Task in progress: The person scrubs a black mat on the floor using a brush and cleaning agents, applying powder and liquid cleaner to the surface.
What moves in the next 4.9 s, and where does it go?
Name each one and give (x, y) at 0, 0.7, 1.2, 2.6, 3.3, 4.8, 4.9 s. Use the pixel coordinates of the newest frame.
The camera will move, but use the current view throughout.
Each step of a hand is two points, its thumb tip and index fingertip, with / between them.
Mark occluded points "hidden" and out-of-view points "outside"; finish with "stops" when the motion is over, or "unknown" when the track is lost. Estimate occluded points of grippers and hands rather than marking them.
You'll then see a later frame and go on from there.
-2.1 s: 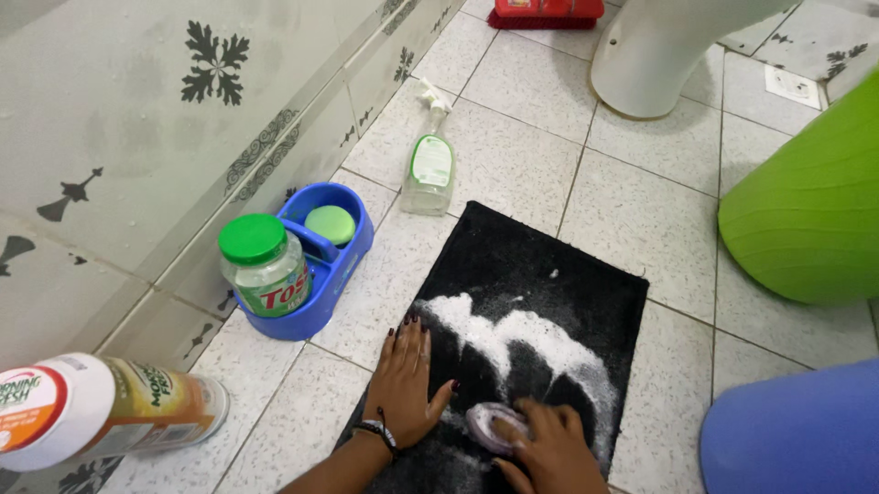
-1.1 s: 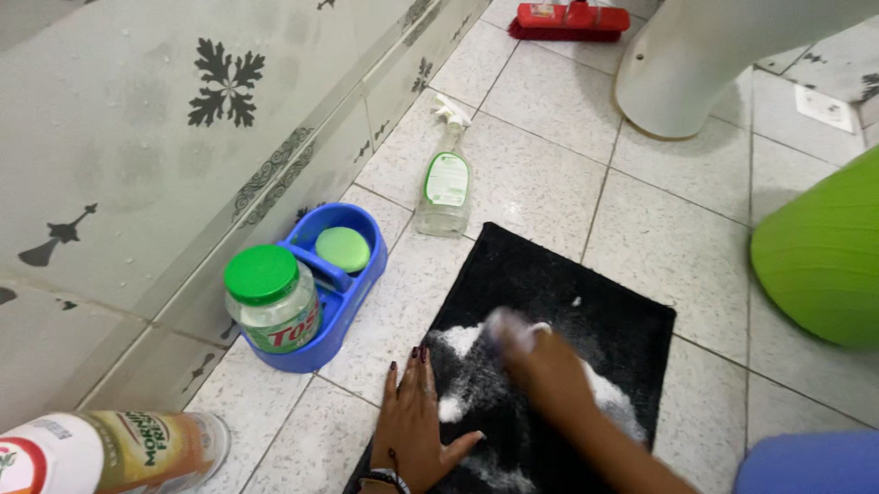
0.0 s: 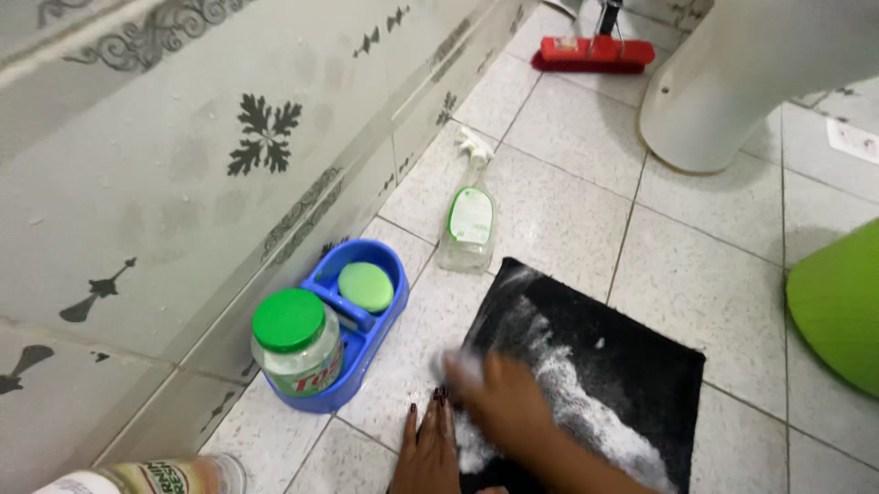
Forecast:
purple scrub brush: (464, 373) (537, 313) (576, 297) (649, 333) (645, 362) (608, 385) (653, 361)
left hand: (502, 478)/(443, 390) (502, 473)/(452, 390) (501, 479)/(458, 395) outside/(456, 396) (512, 484)/(457, 390) (511, 492)/(461, 395) (510, 491)/(458, 395)
right hand: (465, 360)/(463, 335) (526, 334)/(524, 305) (556, 308)/(567, 283) (620, 342)/(637, 324) (633, 380)/(641, 349) (581, 397)/(593, 407) (624, 371)/(632, 384)

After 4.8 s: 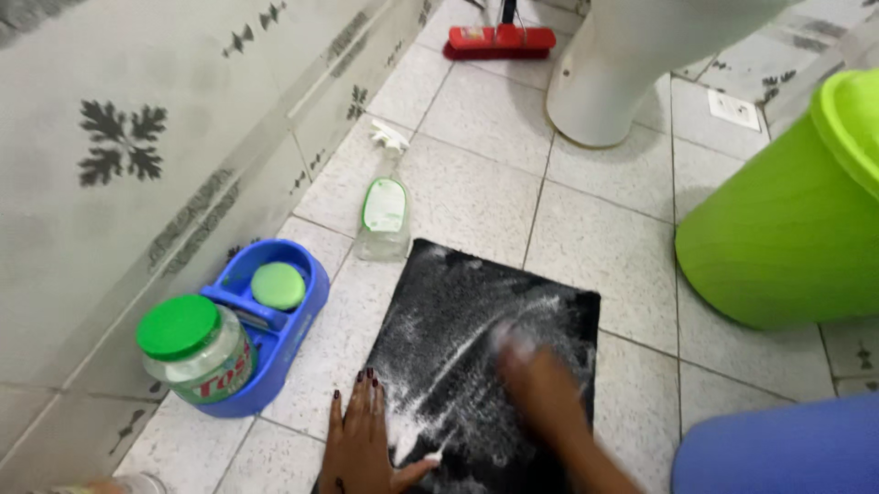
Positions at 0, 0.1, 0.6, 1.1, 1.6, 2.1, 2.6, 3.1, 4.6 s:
purple scrub brush: (514, 346) (551, 317) (561, 350) (567, 312) (428, 403) (453, 329) (479, 320) (461, 373) (488, 384)
clear spray bottle with white trigger: (385, 202) (385, 202) (385, 202) (385, 202) (385, 202) (385, 202) (385, 202) (385, 202) (468, 243)
left hand: (435, 460)/(378, 380) (434, 459)/(375, 380) (429, 461)/(372, 390) (441, 453)/(382, 375) (441, 449)/(374, 373) (442, 454)/(371, 375) (442, 457)/(374, 377) (434, 451)/(373, 373) (494, 297)/(451, 262)
right hand: (489, 361)/(504, 368) (525, 330)/(536, 341) (517, 413)/(527, 390) (561, 314)/(577, 301) (416, 431)/(414, 402) (436, 355)/(453, 381) (468, 346)/(476, 321) (456, 394)/(461, 361) (466, 403)/(473, 370)

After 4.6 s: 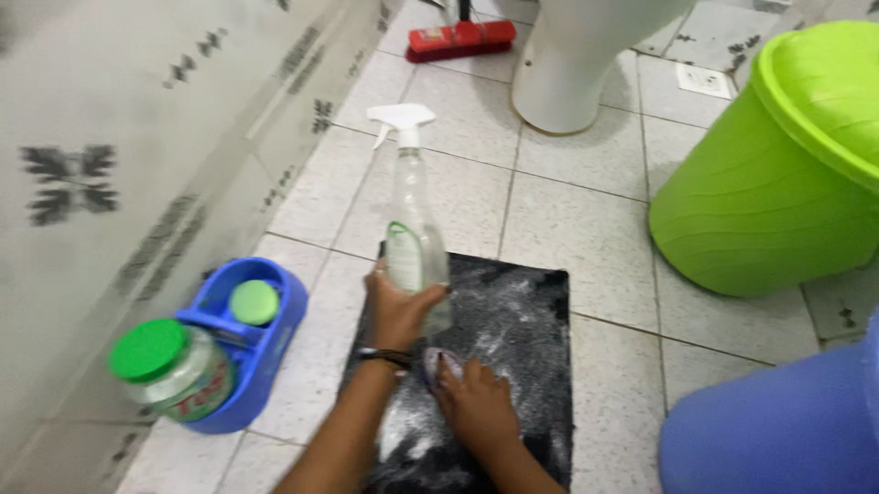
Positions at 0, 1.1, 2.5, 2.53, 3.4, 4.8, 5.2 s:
purple scrub brush: (445, 370) outside outside outside (424, 492) (426, 454) (426, 454)
clear spray bottle with white trigger: (413, 236) (506, 375) outside outside outside (532, 454) (573, 457)
left hand: (444, 287)/(404, 256) (516, 440)/(450, 358) (440, 354)/(447, 348) (447, 361)/(452, 347) (446, 476)/(434, 432) (386, 384)/(386, 369) (390, 399)/(385, 371)
right hand: (435, 392)/(441, 359) (532, 326)/(500, 282) (478, 361)/(483, 314) (484, 355)/(488, 316) (495, 316)/(493, 327) (458, 345)/(460, 335) (521, 351)/(538, 339)

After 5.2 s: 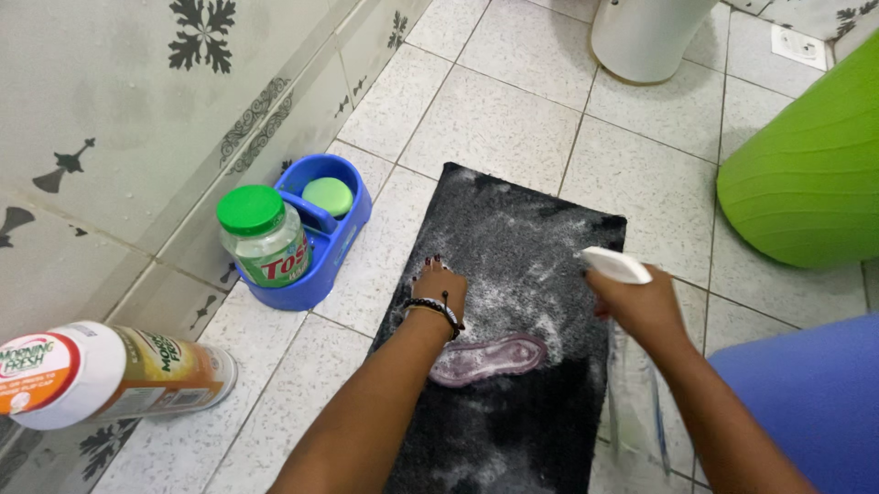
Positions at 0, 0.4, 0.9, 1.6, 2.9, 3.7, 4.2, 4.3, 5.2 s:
clear spray bottle with white trigger: (632, 373) (658, 388) (667, 395) (661, 390) (620, 382) (627, 334) (638, 304) (609, 314) (616, 365)
left hand: (453, 312)/(449, 288) (457, 320)/(450, 288) (459, 326)/(450, 287) (455, 325)/(445, 291) (457, 325)/(445, 291) (454, 317)/(446, 291) (450, 303)/(446, 288) (448, 295)/(448, 287) (448, 293)/(450, 287)
right hand: (591, 279)/(605, 274) (620, 291)/(631, 285) (628, 279)/(630, 298) (618, 278)/(624, 275) (543, 302)/(557, 293) (565, 229)/(573, 227) (551, 234)/(560, 239) (545, 235)/(553, 238) (591, 244)/(587, 255)

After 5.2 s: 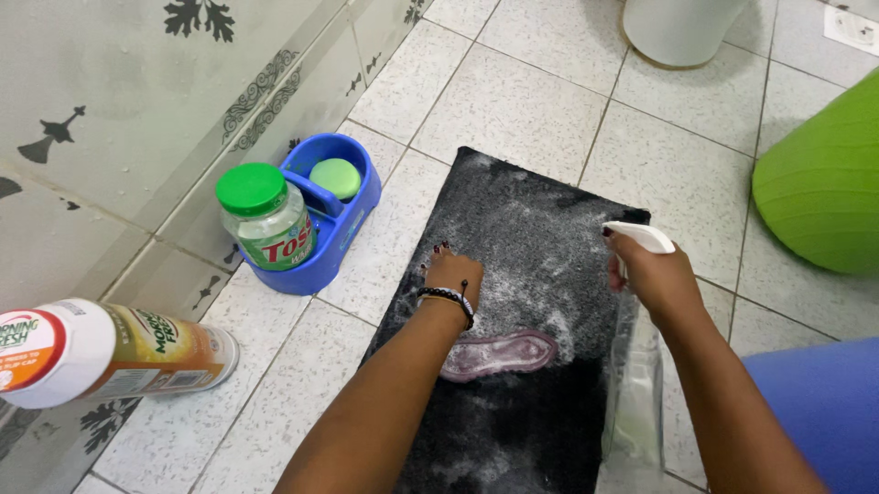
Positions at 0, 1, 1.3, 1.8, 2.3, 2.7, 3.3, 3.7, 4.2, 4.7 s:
clear spray bottle with white trigger: (635, 370) (673, 381) (656, 370) (633, 366) (611, 383) (634, 407) (528, 369) (425, 309) (384, 303) (364, 317)
left hand: (460, 284)/(462, 278) (463, 283)/(466, 277) (463, 280)/(467, 277) (471, 290)/(468, 278) (475, 316)/(462, 269) (497, 302)/(465, 261) (623, 289)/(606, 241) (518, 197)/(504, 204) (480, 200)/(450, 220) (452, 225)/(434, 233)
right hand: (614, 240)/(609, 253) (637, 259)/(634, 287) (617, 249)/(608, 248) (583, 288)/(596, 260) (544, 293)/(563, 257) (571, 292)/(586, 270) (624, 248)/(575, 244) (554, 337)/(563, 285) (568, 339)/(575, 303) (563, 345)/(572, 303)

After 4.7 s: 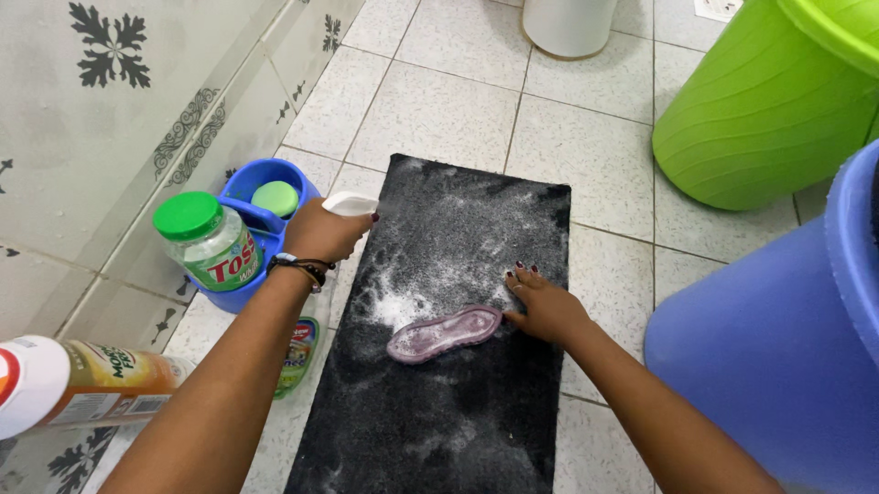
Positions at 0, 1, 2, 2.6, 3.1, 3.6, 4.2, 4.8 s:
clear spray bottle with white trigger: (305, 318) (265, 310) (243, 320) (242, 330) (241, 333) (242, 333) (247, 328) (263, 320)
left hand: (373, 219)/(360, 230) (379, 228)/(367, 219) (375, 235)/(359, 233) (392, 247)/(371, 248) (391, 248)/(368, 249) (395, 255)/(368, 253) (398, 248)/(375, 252) (413, 249)/(391, 247)
right hand: (506, 315)/(508, 276) (606, 252)/(560, 248) (528, 308)/(532, 254) (528, 310)/(534, 254) (527, 312)/(534, 259) (530, 308)/(542, 270) stops

